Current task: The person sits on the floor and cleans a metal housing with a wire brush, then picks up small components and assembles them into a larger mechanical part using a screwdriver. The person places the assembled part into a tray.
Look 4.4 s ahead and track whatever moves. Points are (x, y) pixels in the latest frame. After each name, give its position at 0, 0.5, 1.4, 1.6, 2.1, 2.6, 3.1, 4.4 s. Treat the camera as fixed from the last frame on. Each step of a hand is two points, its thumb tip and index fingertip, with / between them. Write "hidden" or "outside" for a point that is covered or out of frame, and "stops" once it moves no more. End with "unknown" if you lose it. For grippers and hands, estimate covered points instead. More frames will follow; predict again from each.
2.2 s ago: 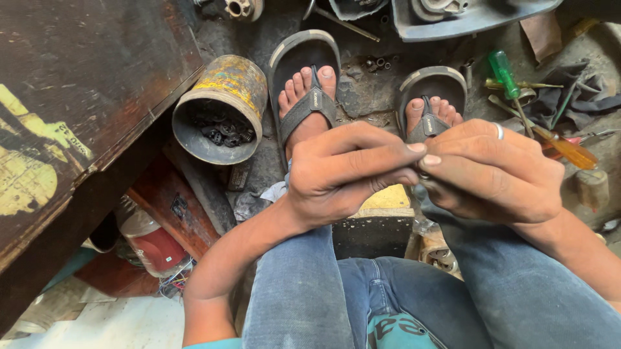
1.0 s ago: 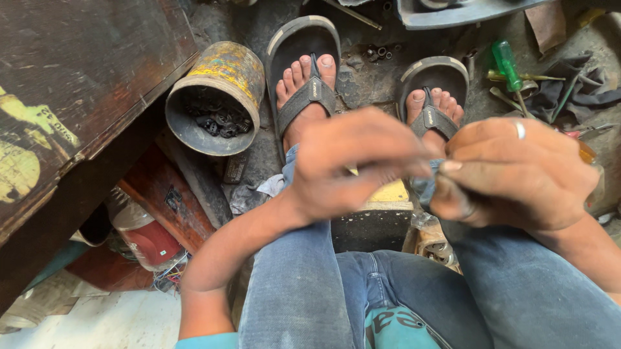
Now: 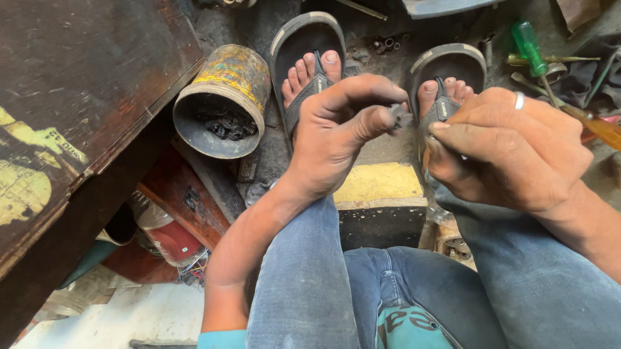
small grey plastic component: (400, 115) (410, 123) (412, 119) (414, 118) (412, 121) (414, 131) (390, 137) hidden
left hand: (393, 124)/(401, 107) (398, 137)/(398, 117) (397, 134)/(393, 118) (401, 134)/(396, 119) (400, 133)/(400, 117) (404, 138)/(407, 111) (382, 144)/(388, 116) (382, 63)/(373, 45)
right hand: (430, 134)/(444, 124) (436, 115)/(436, 101) (428, 114)/(430, 103) (428, 111)/(429, 103) (420, 118)/(426, 106) (436, 129)/(439, 112) (415, 138)/(415, 119) unknown

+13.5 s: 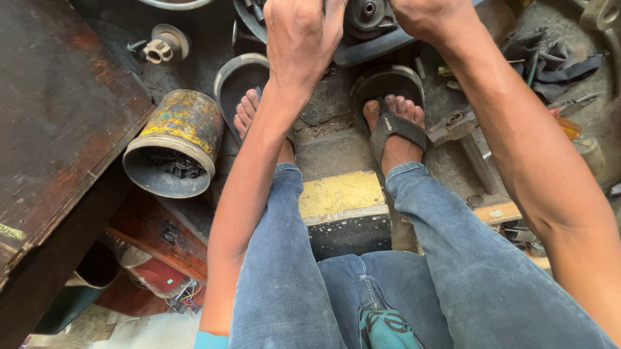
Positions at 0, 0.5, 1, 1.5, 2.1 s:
small grey plastic component: hidden hidden (352, 15) (369, 44) (347, 65)
left hand: outside outside (356, 25)/(344, 5) (366, 58)/(352, 34) (339, 84)/(327, 64)

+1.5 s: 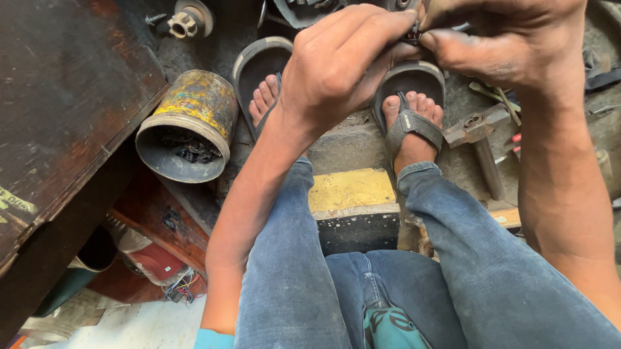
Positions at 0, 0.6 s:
small grey plastic component: (412, 34) (394, 52)
left hand: (409, 48)/(403, 20) (381, 72)/(377, 49)
right hand: (434, 44)/(437, 21) (414, 69)/(420, 51)

